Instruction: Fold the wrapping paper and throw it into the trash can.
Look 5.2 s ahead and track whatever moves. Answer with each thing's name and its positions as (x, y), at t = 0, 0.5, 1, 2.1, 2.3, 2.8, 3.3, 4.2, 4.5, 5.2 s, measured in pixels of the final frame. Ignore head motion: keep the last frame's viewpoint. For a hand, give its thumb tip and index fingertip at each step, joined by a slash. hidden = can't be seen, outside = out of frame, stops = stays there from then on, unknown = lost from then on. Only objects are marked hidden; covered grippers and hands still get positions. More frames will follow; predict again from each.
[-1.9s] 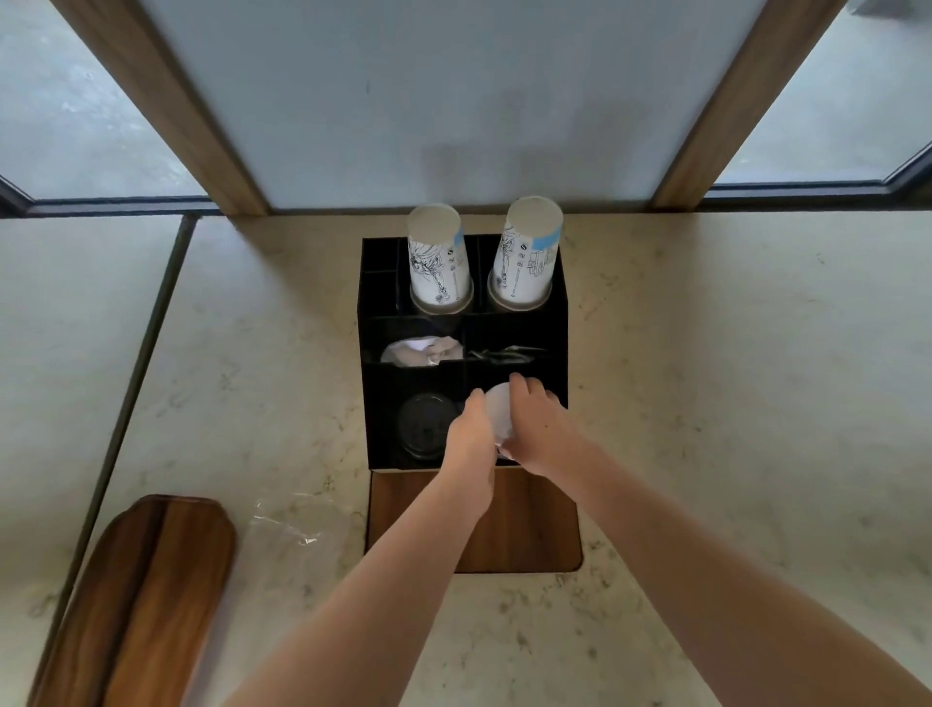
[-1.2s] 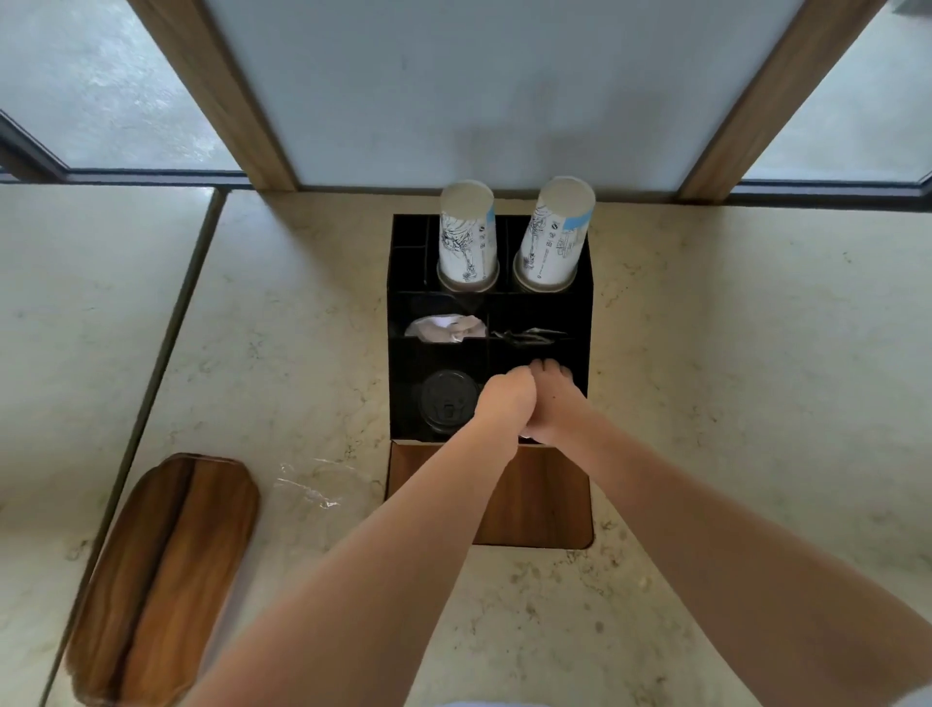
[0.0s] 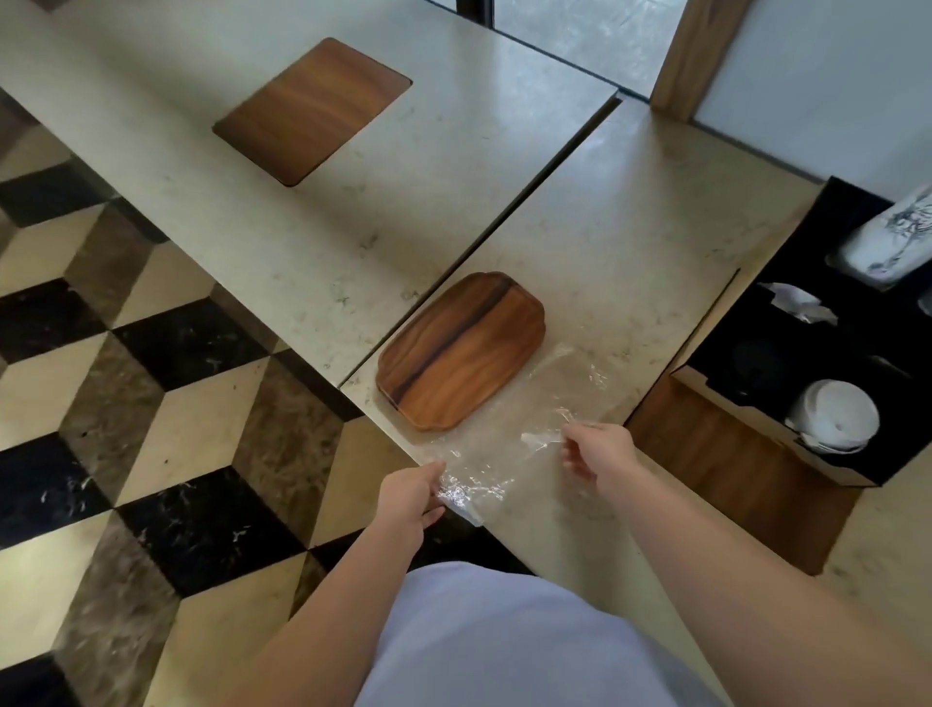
clear plastic wrapper: (521, 433) (618, 470) (691, 498) (674, 522) (668, 534) (647, 538) (626, 560) (607, 554) (597, 555) (608, 567)
left hand: (444, 465)/(441, 477) (542, 403)/(547, 414) (741, 393)/(734, 412) (718, 433)/(712, 440) (707, 428)/(704, 436) (680, 507)/(676, 511) (649, 512)/(643, 520) (691, 433)/(692, 431) (681, 435)/(679, 440) (686, 453)/(674, 447)
right hand: (560, 435)/(564, 437) (656, 527)/(647, 540) (752, 455)/(768, 416) (751, 564)/(744, 563) (748, 566)/(742, 565) (769, 545)/(800, 542) (675, 504)/(671, 444) (743, 486)/(757, 484) (764, 508)/(756, 507) (736, 493)/(752, 501)

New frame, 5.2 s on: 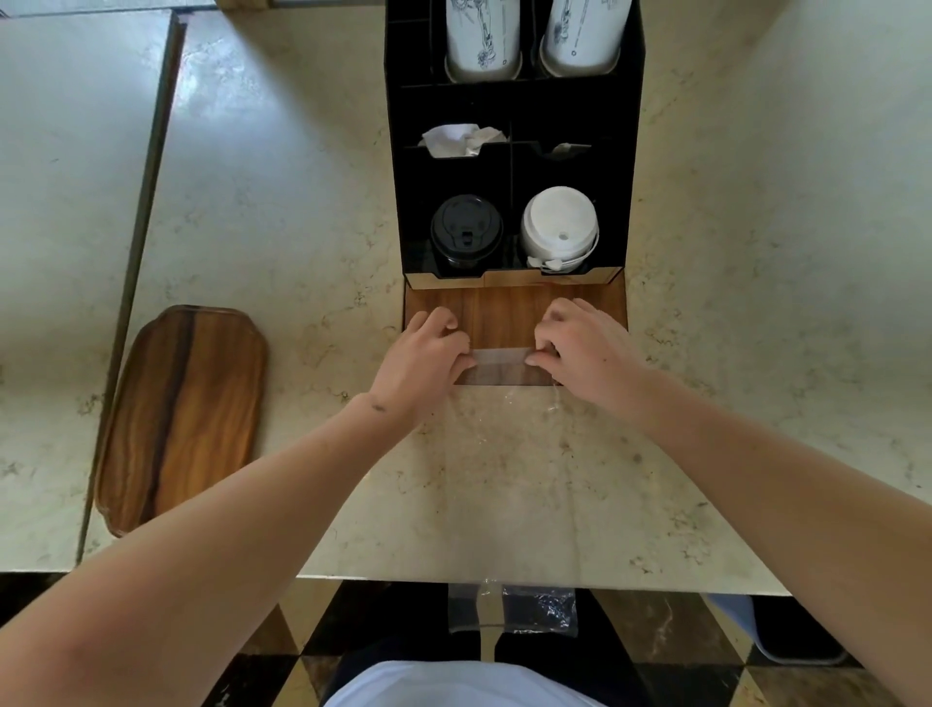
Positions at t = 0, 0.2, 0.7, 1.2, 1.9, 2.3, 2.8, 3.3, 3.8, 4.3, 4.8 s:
clear plastic wrapper: (511, 481) (511, 481) (513, 487) (511, 492) (510, 498) (516, 502) (512, 504) (510, 509) (502, 504) (500, 513) (497, 516)
left hand: (466, 355)/(455, 357) (468, 350)/(465, 327) (450, 368)/(457, 374) (463, 381)/(457, 384) (452, 379)/(457, 391) (461, 398)/(460, 402) (456, 391)/(458, 401) (453, 414)/(452, 414) (451, 400)/(456, 392) (444, 422)/(447, 429) (455, 419)/(452, 409)
right hand: (529, 358)/(546, 354) (532, 357)/(534, 335) (555, 363)/(553, 367) (549, 377)/(551, 382) (564, 383)/(560, 394) (550, 394)/(560, 400) (557, 390)/(559, 399) (553, 408)/(562, 413) (558, 399)/(552, 389) (560, 418)/(558, 425) (544, 429)/(545, 419)

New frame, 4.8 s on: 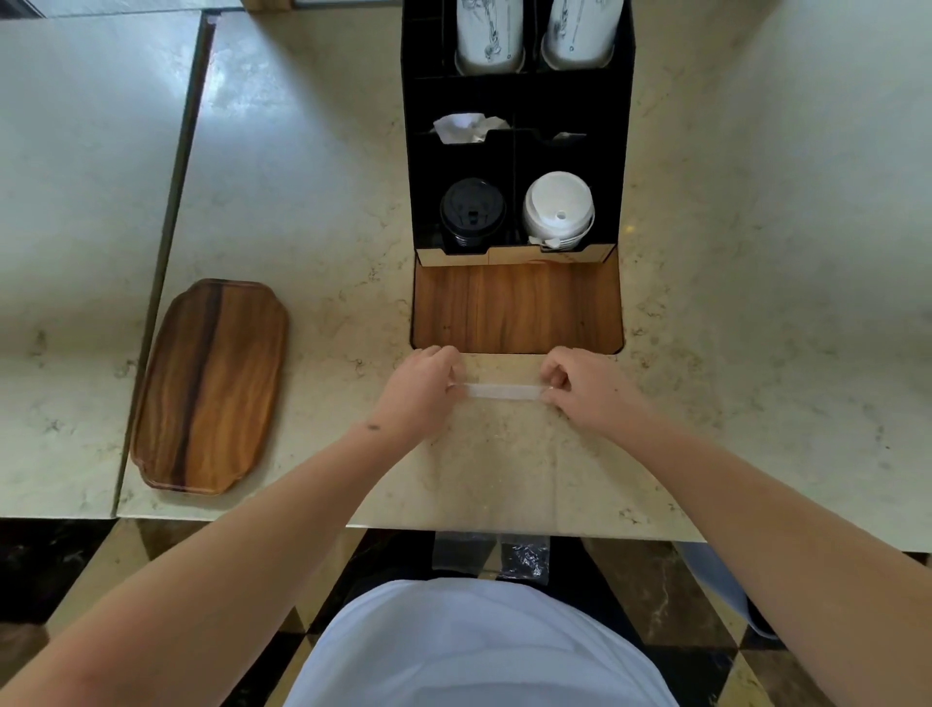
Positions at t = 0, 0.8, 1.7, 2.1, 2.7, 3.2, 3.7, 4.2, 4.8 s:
clear plastic wrapper: (498, 472) (492, 483) (509, 478) (509, 476) (504, 485) (504, 483) (510, 495) stops
left hand: (460, 384)/(457, 375) (457, 411)/(454, 419) (459, 420)/(458, 421) (466, 410)/(461, 400) (451, 436)/(455, 433) (461, 420)/(466, 396) (444, 451)/(451, 453) (466, 447)/(462, 448) (445, 466)/(459, 467)
right hand: (542, 394)/(542, 384) (550, 424)/(550, 424) (555, 421)/(558, 422) (547, 409)/(549, 407) (557, 442)/(560, 446) (542, 431)/(546, 429) (561, 446)/(565, 454) (545, 443)/(549, 442) (566, 457)/(569, 465)

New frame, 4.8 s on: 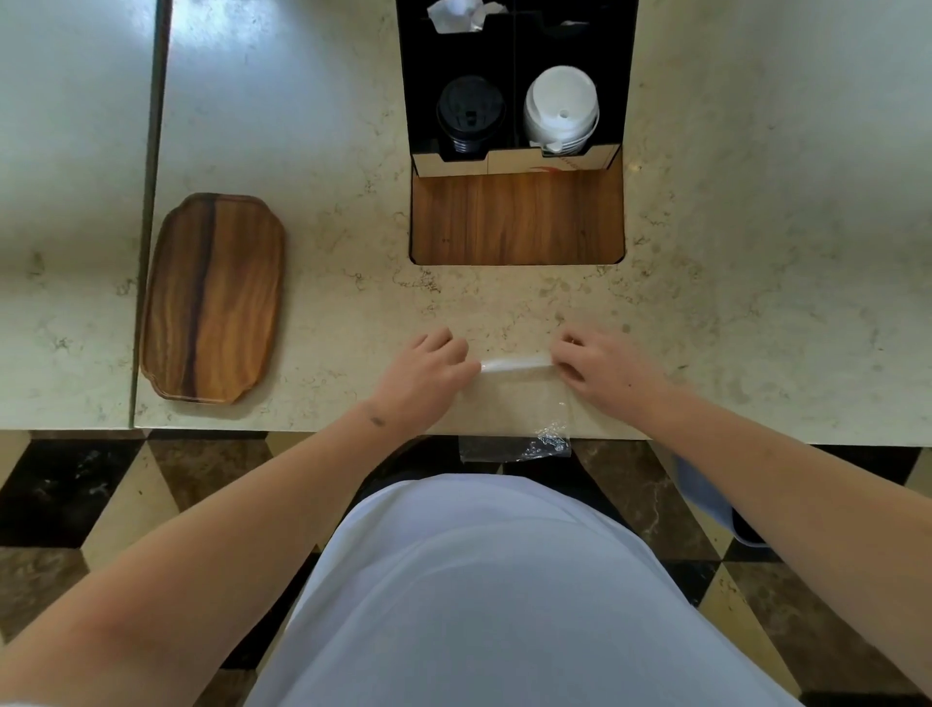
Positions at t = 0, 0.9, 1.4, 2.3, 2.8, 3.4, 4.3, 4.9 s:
left hand: (446, 376)/(460, 376) (457, 367)/(457, 369) (456, 385)/(450, 385) (430, 392)/(446, 391) (466, 396)/(453, 390) (459, 390)/(458, 397) (460, 393)/(464, 394) (465, 402)/(457, 404)
right hand: (564, 365)/(567, 371) (559, 369)/(565, 372) (551, 382)/(555, 379) (564, 392)/(568, 397) (547, 399)/(556, 397) (561, 391)/(567, 398) (562, 402)/(561, 405) (551, 406)/(558, 407)

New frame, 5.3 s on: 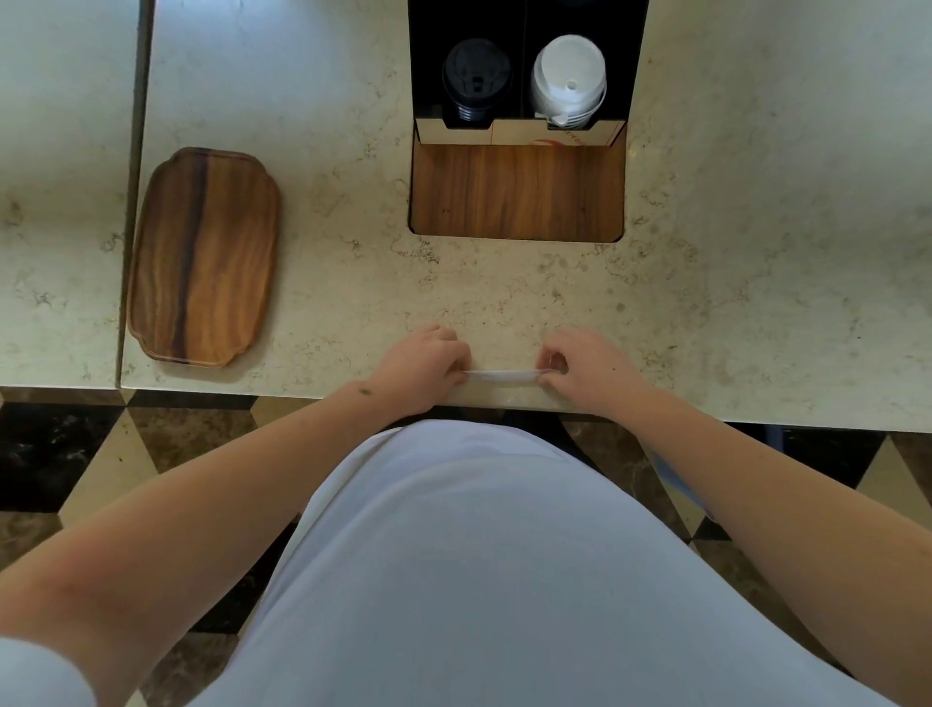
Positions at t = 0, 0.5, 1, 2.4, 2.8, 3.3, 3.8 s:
clear plastic wrapper: (502, 380) (502, 388) (489, 378) outside outside (823, 522) (813, 473)
left hand: (462, 370)/(465, 367) (443, 392)/(454, 388) (467, 374)/(472, 372) outside outside (913, 447)/outside outside
right hand: (541, 378)/(542, 374) (553, 401)/(552, 398) (497, 382)/(505, 371) outside outside (813, 554)/(809, 548) (811, 497)/(811, 496)

